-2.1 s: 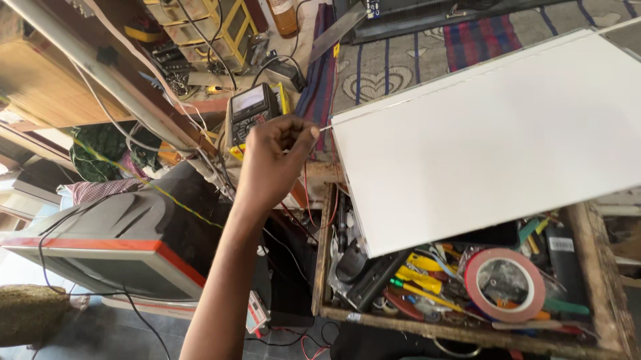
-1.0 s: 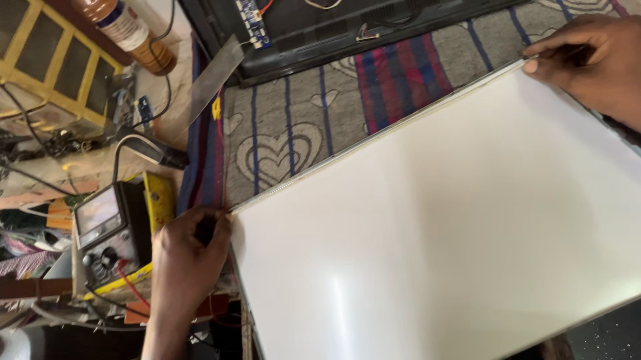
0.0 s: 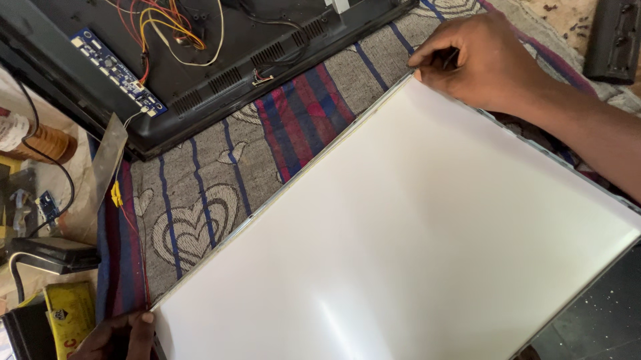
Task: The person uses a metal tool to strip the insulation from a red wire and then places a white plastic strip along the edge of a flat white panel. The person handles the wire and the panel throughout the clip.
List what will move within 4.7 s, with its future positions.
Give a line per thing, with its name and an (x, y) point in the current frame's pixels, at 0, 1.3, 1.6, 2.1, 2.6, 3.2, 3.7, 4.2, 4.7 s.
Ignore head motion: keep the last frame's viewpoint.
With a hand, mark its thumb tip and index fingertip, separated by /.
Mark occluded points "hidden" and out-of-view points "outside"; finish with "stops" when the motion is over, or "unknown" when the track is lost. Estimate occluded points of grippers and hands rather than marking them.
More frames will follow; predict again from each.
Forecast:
thin white plastic strip: (285, 187) (278, 193) (268, 205) (268, 201) (276, 193) (273, 195) (269, 190) (268, 193) (260, 205)
left hand: (143, 316)/(139, 320) (134, 317)/(131, 322) (123, 332)/(125, 328) (120, 326)/(118, 334) (139, 320)/(134, 324) (137, 318)/(133, 321) (132, 319)/(129, 309) (136, 331)/(128, 320) (126, 325)/(120, 319)
right hand: (419, 74)/(415, 63) (412, 82)/(413, 71) (428, 81)/(415, 73) (434, 72)/(414, 61) (433, 74)/(410, 65) (421, 78)/(406, 70) (427, 77)/(398, 72) (415, 90)/(401, 76) (365, 132)/(350, 131)

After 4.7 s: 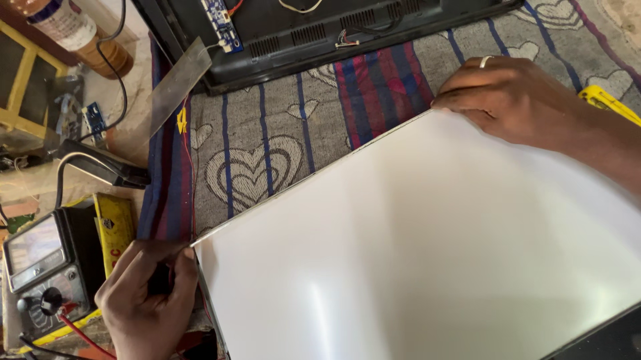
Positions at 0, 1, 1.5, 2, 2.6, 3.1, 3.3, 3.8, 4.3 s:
thin white plastic strip: (339, 161) (345, 164) (348, 168) (336, 169) (321, 175) (325, 174) (324, 173) (316, 177) (344, 160)
left hand: (181, 253)/(178, 246) (189, 258)/(184, 250) (188, 262)/(184, 260) (192, 260)/(188, 260) (173, 274)/(176, 262) (176, 269)/(173, 261) (176, 267)/(174, 262) (178, 264)/(173, 264) (200, 260)/(189, 257)
right hand: (453, 112)/(439, 107) (456, 132)/(422, 119) (426, 134)/(412, 127) (353, 179)/(349, 166) (360, 164)/(340, 163) (364, 164)/(347, 162) (363, 164)/(346, 162) (358, 164)/(332, 166) (497, 52)/(489, 44)

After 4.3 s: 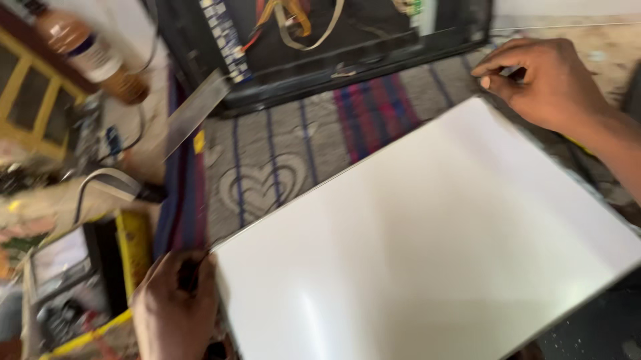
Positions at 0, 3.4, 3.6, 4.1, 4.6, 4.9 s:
left hand: (209, 259)/(199, 256) (216, 274)/(208, 267) (217, 272)/(210, 263) (214, 268)/(210, 261) (213, 265)/(204, 252) (213, 262)/(206, 253)

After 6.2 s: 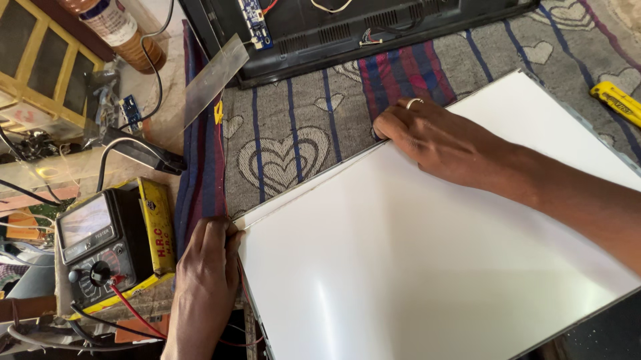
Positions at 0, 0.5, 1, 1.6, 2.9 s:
right hand: (415, 131)/(399, 132) (421, 131)/(401, 132) (420, 134)/(399, 131) (526, 74)/(524, 64) (526, 79)/(520, 70)

